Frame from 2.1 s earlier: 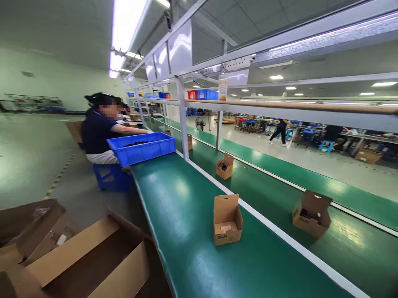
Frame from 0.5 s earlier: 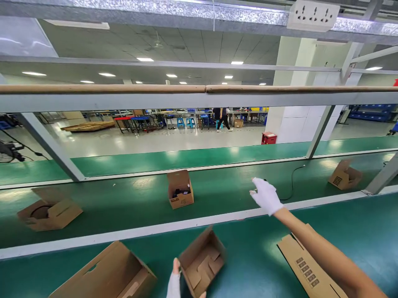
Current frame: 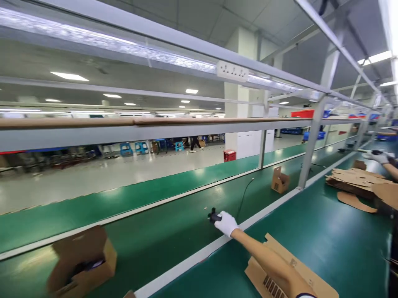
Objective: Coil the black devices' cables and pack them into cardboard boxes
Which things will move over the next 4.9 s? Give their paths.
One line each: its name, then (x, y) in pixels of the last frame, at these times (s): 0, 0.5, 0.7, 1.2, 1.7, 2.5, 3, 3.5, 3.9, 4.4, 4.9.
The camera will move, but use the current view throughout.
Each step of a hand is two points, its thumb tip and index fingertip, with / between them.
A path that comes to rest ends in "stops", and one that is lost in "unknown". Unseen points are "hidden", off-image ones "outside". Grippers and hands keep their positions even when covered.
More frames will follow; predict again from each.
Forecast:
black device with cable: (215, 217) outside outside outside outside outside hidden outside outside (128, 263) (103, 276)
small brown cardboard box: hidden outside outside outside outside outside outside outside outside (132, 260) (102, 276)
right hand: (217, 223)/(220, 221) outside (234, 295)/outside outside outside outside outside outside outside (137, 264)/(144, 255) (112, 276)/(121, 266)

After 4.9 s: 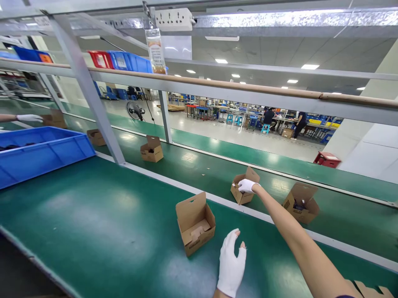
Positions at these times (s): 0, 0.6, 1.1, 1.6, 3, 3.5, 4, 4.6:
black device with cable: (241, 188) (230, 183) (229, 182) (229, 182) hidden hidden hidden hidden
small brown cardboard box: (244, 188) (233, 185) (242, 188) stops
brown folding cardboard box: (367, 291) (367, 291) (367, 291) outside outside outside outside outside
left hand: (240, 243)/(238, 232) (239, 245)/(239, 234) (247, 250)/(246, 241) (276, 272)/(271, 260) unknown
right hand: (238, 191)/(241, 190) (230, 190)/(232, 187) (336, 237)/(334, 236) (374, 289)/outside outside unknown

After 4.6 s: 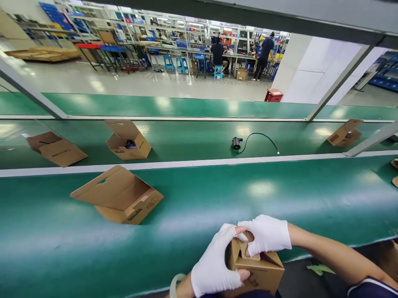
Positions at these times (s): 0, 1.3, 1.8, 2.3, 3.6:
brown folding cardboard box: (255, 265) (300, 194) (304, 192) stops
black device with cable: (236, 144) (223, 137) (228, 152) (235, 177) (244, 188)
left hand: (247, 280)/(247, 232) (225, 134)/(221, 136) unknown
right hand: (247, 254)/(241, 240) (309, 179)/(308, 166) unknown

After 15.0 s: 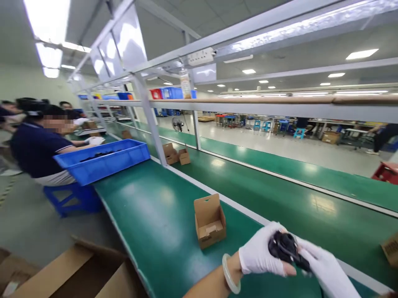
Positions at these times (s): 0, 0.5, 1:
black device with cable: (286, 248) (273, 233) (271, 227)
left hand: (300, 284)/(293, 239) (277, 247)/(270, 227) (278, 244)/(267, 224)
right hand: (298, 243)/(288, 241) (315, 290)/(298, 285) outside/(298, 293)

